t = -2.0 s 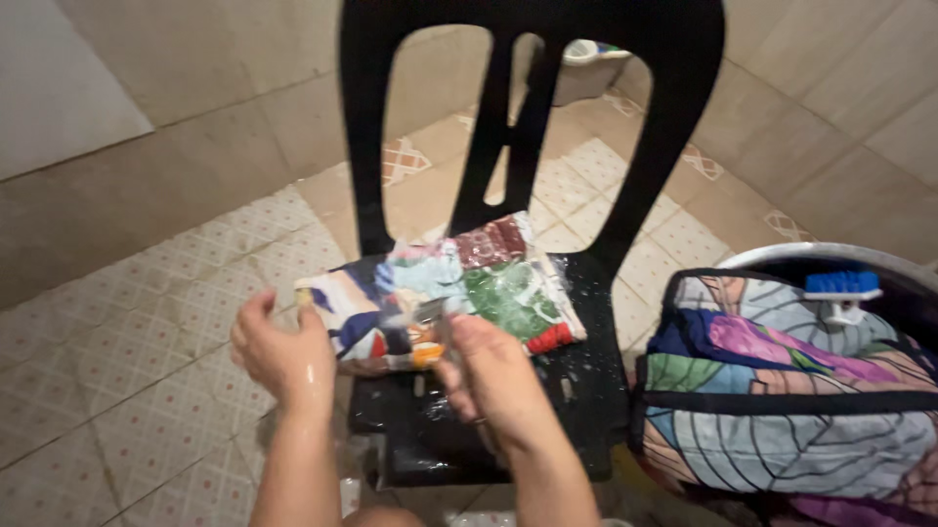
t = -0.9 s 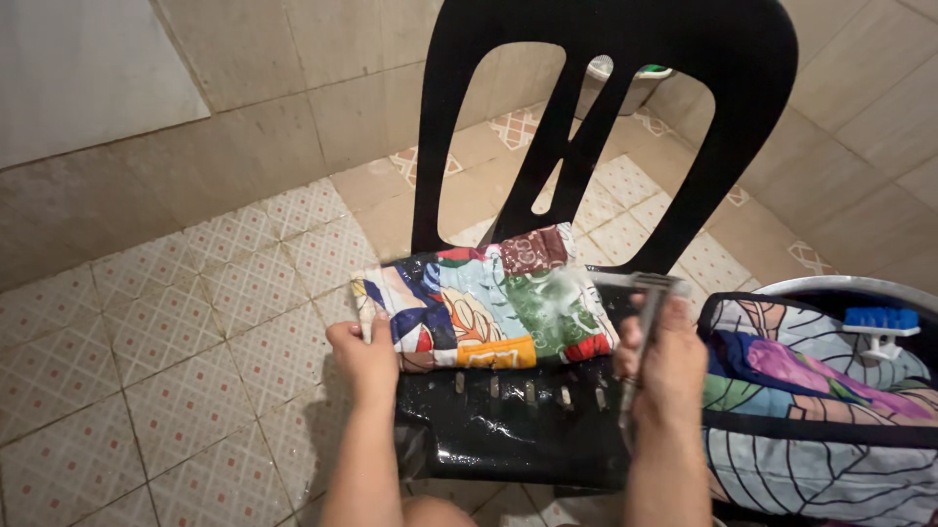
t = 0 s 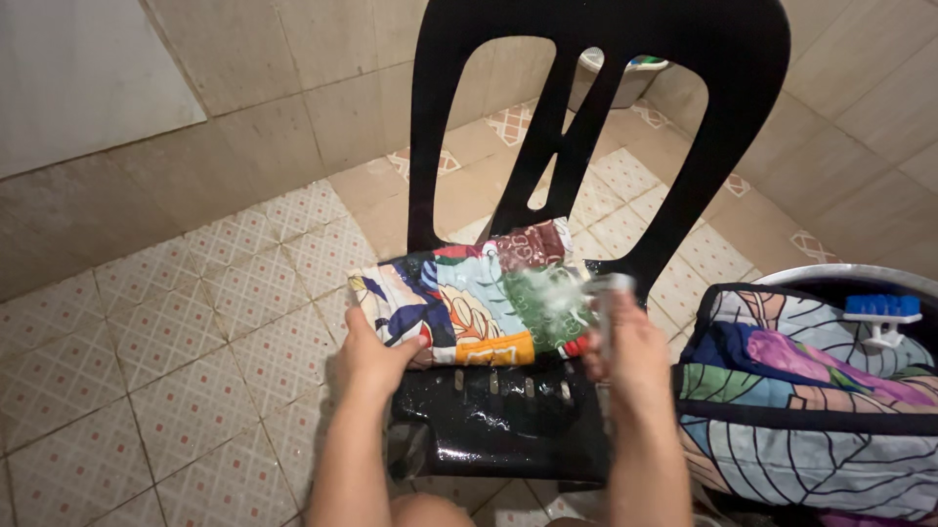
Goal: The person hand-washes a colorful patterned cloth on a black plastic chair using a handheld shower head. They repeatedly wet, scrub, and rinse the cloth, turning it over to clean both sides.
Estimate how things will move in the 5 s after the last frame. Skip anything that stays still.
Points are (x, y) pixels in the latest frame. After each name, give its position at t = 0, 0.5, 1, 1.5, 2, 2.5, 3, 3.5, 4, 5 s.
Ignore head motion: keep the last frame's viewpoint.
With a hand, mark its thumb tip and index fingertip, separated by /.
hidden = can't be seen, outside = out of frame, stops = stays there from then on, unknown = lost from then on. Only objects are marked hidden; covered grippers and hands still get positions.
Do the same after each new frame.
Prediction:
colorful patterned cloth: (472, 302) (515, 302) (479, 309) (468, 312) (472, 310) (473, 309) (471, 311) (468, 323) (472, 310) (456, 333)
metal handheld shower head: (607, 312) (650, 328) (456, 356) (502, 337) (492, 348) (475, 353) (468, 355) (589, 332) (606, 336) (588, 325)
left hand: (423, 343)/(366, 319) (482, 304)/(452, 269) (401, 317)/(380, 327) (387, 317)/(377, 315) (397, 328)/(400, 328) (407, 331)/(408, 326) (418, 350)/(424, 328) (393, 308)/(341, 287) (527, 340)/(522, 331) (531, 318)/(528, 314)
right hand: (621, 291)/(589, 304) (680, 309)/(635, 320) (462, 341)/(442, 358) (518, 326)/(490, 328) (510, 325)/(478, 350) (487, 331)/(463, 354) (475, 338)/(451, 364) (599, 318)/(580, 338) (625, 317)/(588, 334) (608, 308)/(576, 329)

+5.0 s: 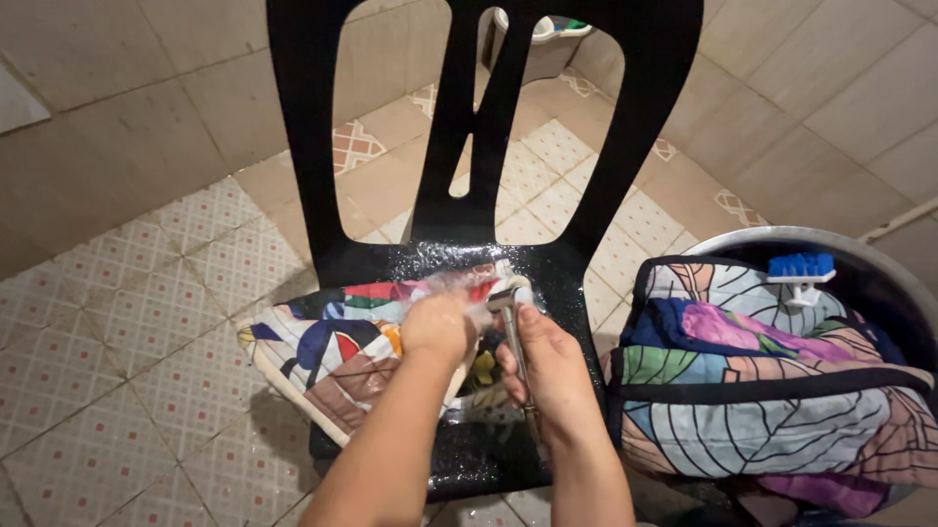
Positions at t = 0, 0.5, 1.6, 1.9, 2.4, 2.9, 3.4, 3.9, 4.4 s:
colorful patterned cloth: (381, 344) (386, 354) (468, 350) (464, 347) (461, 346) (460, 349) (445, 331) (434, 316) (434, 324)
metal handheld shower head: (511, 325) (552, 323) (557, 316) (500, 321) (500, 319) (486, 321) (581, 315) (519, 311) (536, 307)
left hand: (461, 318)/(458, 313) (484, 353)/(456, 287) (428, 318)/(400, 304) (408, 305)/(389, 306) (402, 295)/(405, 293) (406, 299)/(411, 294) (362, 250)/(349, 268) (460, 319)/(424, 289) (464, 333)/(427, 295)
right hand: (530, 306)/(501, 331) (567, 303)/(532, 322) (576, 293)/(535, 317) (514, 302)/(483, 325) (518, 299)/(482, 324) (506, 300)/(470, 321) (609, 292)/(562, 308) (542, 293)/(501, 312) (567, 290)/(516, 303)

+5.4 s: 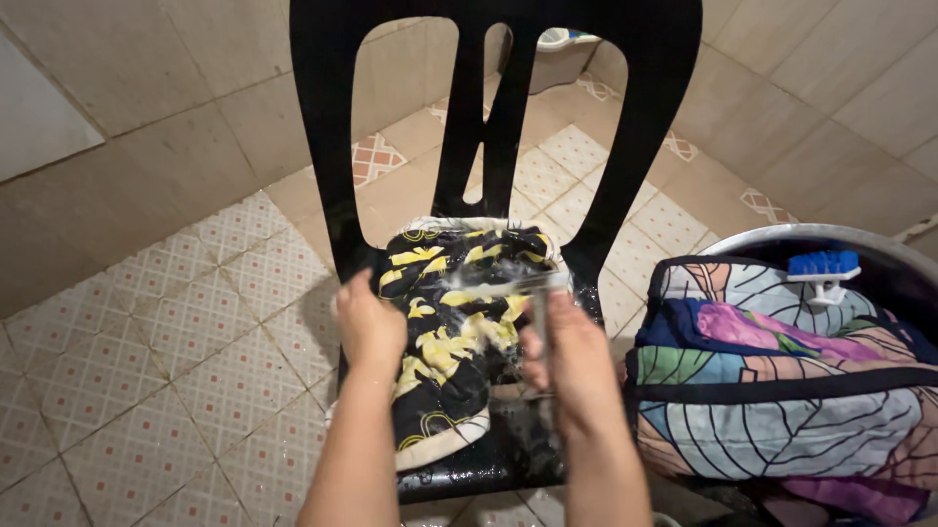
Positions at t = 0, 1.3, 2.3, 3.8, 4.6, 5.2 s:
colorful patterned cloth: (457, 334) (444, 321) (465, 329) (450, 337) (485, 369) (481, 371)
metal handheld shower head: (539, 310) (560, 330) (534, 322) (541, 307) (551, 309) (492, 320)
left hand: (380, 296)/(364, 267) (525, 393)/(504, 308) (471, 295)/(466, 310) (528, 334)/(509, 319) (477, 311)/(461, 311) (465, 277)/(454, 290)
right hand: (559, 293)/(524, 314) (573, 312)/(541, 328) (550, 309)/(521, 329) (550, 283)/(524, 305) (564, 288)/(534, 308) (506, 296)/(482, 315)

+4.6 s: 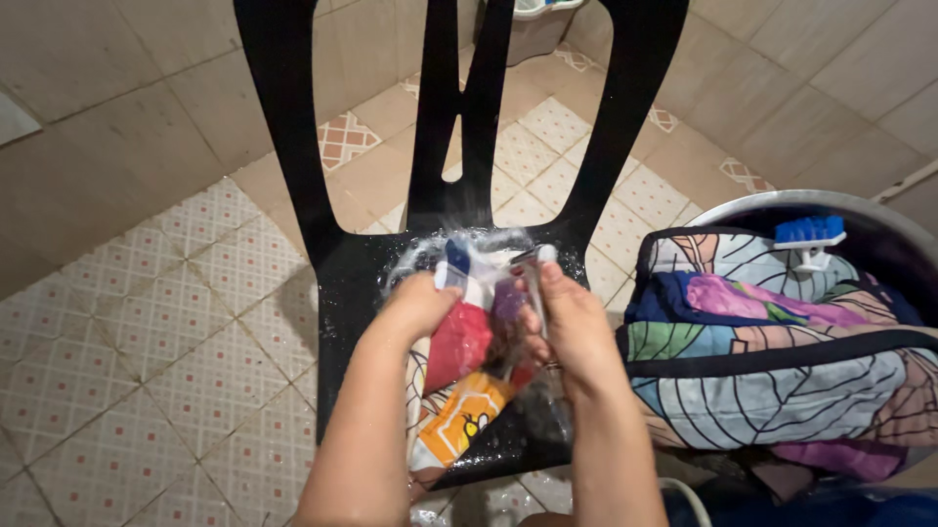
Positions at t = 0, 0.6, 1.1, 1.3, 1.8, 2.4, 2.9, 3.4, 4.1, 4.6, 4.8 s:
colorful patterned cloth: (469, 351) (465, 353) (480, 347) (478, 348) (475, 336) (456, 339) (444, 338) (439, 329) (435, 310) (451, 331) (450, 331)
metal handheld shower head: (533, 287) (473, 302) (530, 286) (537, 283) (553, 282) (564, 278) (475, 301) (475, 277) (561, 271) (551, 283) (539, 297)
left hand: (458, 293)/(442, 293) (443, 258)/(433, 272) (489, 278)/(474, 262) (505, 292)/(466, 263) (470, 238)/(448, 238) (469, 291)/(434, 322) (432, 267)/(424, 295) (386, 247)/(391, 276) (372, 251)/(339, 255) (446, 292)/(424, 265) (447, 291)/(426, 267)
right hand: (546, 265)/(516, 286) (486, 276)/(462, 297) (549, 263)/(521, 290) (552, 260)/(524, 285) (572, 258)/(539, 284) (588, 254)/(543, 279) (488, 275)/(461, 306) (480, 246)/(462, 272) (587, 242)/(540, 268) (579, 255)/(534, 284) (564, 271)/(524, 301)

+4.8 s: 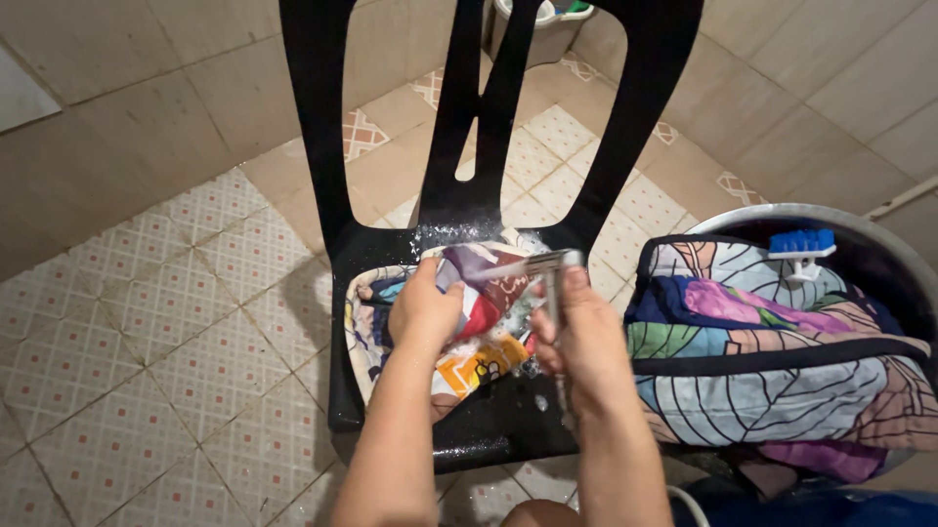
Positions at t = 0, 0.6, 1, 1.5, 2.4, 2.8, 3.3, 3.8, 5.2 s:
colorful patterned cloth: (462, 325) (457, 327) (452, 327) (457, 325) (435, 338) (441, 342) (438, 339) (445, 329) (420, 303)
metal handheld shower head: (555, 293) (532, 306) (509, 306) (456, 320) (544, 305) (547, 306) (463, 313) (590, 291) (496, 290)
left hand: (461, 286)/(439, 262) (437, 267)/(425, 259) (391, 258)/(397, 250) (398, 253)/(414, 259) (475, 290)/(482, 271) (501, 415)/(492, 324) (493, 397)/(496, 317) (501, 386)/(496, 315) (312, 249)/(260, 251)
right hand: (581, 268)/(540, 296) (561, 286)/(518, 316) (527, 288)/(498, 309) (475, 301)/(443, 331) (565, 281)/(531, 309) (566, 282)/(533, 311) (480, 294)/(453, 321) (616, 265)/(575, 287) (521, 270)/(483, 300)

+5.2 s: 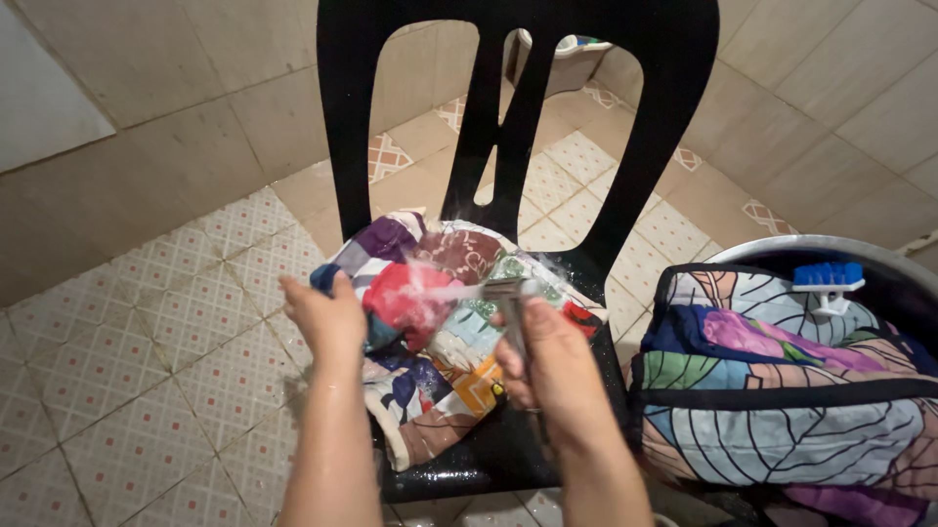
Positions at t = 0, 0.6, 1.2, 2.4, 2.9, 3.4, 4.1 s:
colorful patterned cloth: (440, 325) (447, 327) (471, 335) (464, 303) (495, 279) (486, 320) (492, 322)
metal handheld shower head: (514, 316) (549, 306) (622, 304) (550, 335) (616, 303) (578, 317) (596, 312)
left hand: (339, 270)/(292, 271) (465, 339)/(424, 301) (450, 298)/(436, 293) (416, 280)/(391, 281) (459, 259)/(449, 233) (436, 292)/(410, 300) (505, 273)/(467, 221)
right hand: (539, 297)/(501, 325) (571, 288)/(528, 313) (655, 283)/(602, 299) (565, 309)/(536, 339) (642, 282)/(594, 303) (601, 293)/(561, 320) (623, 292)/(579, 313)

